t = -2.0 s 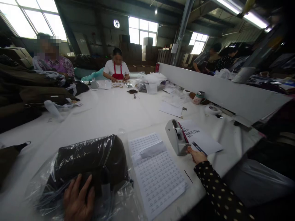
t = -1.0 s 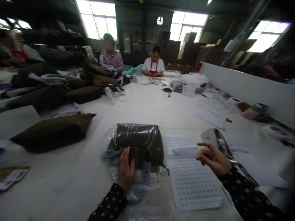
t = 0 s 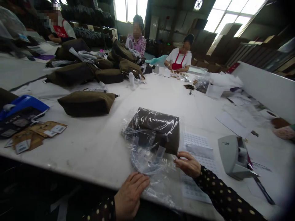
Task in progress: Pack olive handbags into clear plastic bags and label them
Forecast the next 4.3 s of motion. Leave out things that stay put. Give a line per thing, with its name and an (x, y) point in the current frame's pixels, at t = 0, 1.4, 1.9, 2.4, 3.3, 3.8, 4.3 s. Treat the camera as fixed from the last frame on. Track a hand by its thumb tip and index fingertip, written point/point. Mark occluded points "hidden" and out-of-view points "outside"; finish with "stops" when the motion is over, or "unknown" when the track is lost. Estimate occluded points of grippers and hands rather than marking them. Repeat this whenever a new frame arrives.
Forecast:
olive handbag in clear plastic bag: (153, 135) (147, 136) (147, 135) (149, 134) hidden hidden hidden
left hand: (138, 198)/(151, 183) (147, 153)/(144, 139) (127, 150)/(125, 141) (126, 153)/(120, 145) unknown
right hand: (182, 166)/(176, 165) (144, 142)/(151, 142) (165, 139)/(166, 136) (169, 132)/(174, 124) unknown

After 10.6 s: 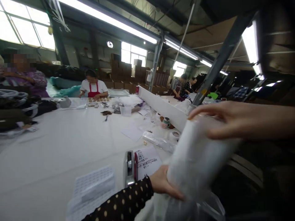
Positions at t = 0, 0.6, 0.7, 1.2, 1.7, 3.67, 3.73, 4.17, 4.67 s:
bundle of clear plastic bags: (198, 160) outside outside outside outside outside stops
thin white tie strip: hidden hidden hidden outside (16, 213) outside (57, 198) outside (54, 204)
left hand: (172, 207)/(177, 183) outside outside outside (9, 201)/(7, 207) outside outside outside outside
right hand: (187, 123)/(184, 116) outside outside outside (31, 209)/(30, 216) unknown

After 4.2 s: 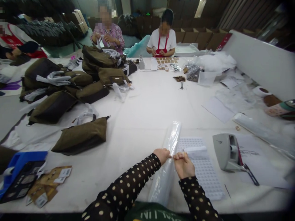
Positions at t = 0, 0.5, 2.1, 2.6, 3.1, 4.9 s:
bundle of clear plastic bags: (167, 164) (167, 164) (167, 164) (167, 164) (167, 164) (144, 140)
thin white tie strip: (171, 157) (183, 151) (198, 192) outside hidden hidden
left hand: (172, 159)/(171, 157) (162, 168)/(160, 175) (200, 189)/(200, 194) outside unknown
right hand: (184, 152)/(184, 158) (195, 142)/(192, 146) unknown

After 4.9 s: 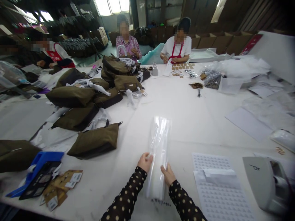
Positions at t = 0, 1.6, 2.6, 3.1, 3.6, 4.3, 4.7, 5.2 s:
bundle of clear plastic bags: (158, 157) (152, 152) (163, 155) (156, 158) (156, 155) stops
left hand: (152, 158)/(149, 155) (160, 155)/(160, 157) (155, 152)/(152, 150) (132, 146)/(132, 139) (152, 172)/(152, 159) (141, 180)/(145, 173) (126, 177)/(129, 178) (127, 184)/(135, 176)
right hand: (162, 165)/(161, 161) (157, 155)/(159, 157) (178, 165)/(179, 164) (179, 164)/(180, 164) unknown

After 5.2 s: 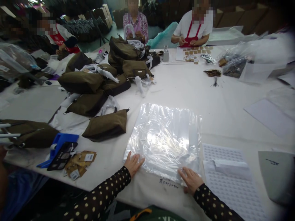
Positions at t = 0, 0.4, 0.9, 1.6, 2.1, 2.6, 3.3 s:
bundle of clear plastic bags: (166, 140) (167, 137) (164, 134) (166, 130) (160, 131) (178, 140) (176, 115)
left hand: (137, 164)/(144, 158) (138, 157)/(144, 153) (179, 177)/(178, 164) (151, 160)/(150, 147) (119, 139)/(126, 134) (140, 120)/(145, 120) (169, 105)/(170, 96)
right hand: (185, 187)/(179, 170) (186, 175)/(179, 168) (185, 167)/(181, 165) (186, 154)/(184, 153) (215, 139)/(213, 143) (219, 128)/(223, 129) (186, 102)/(186, 94)

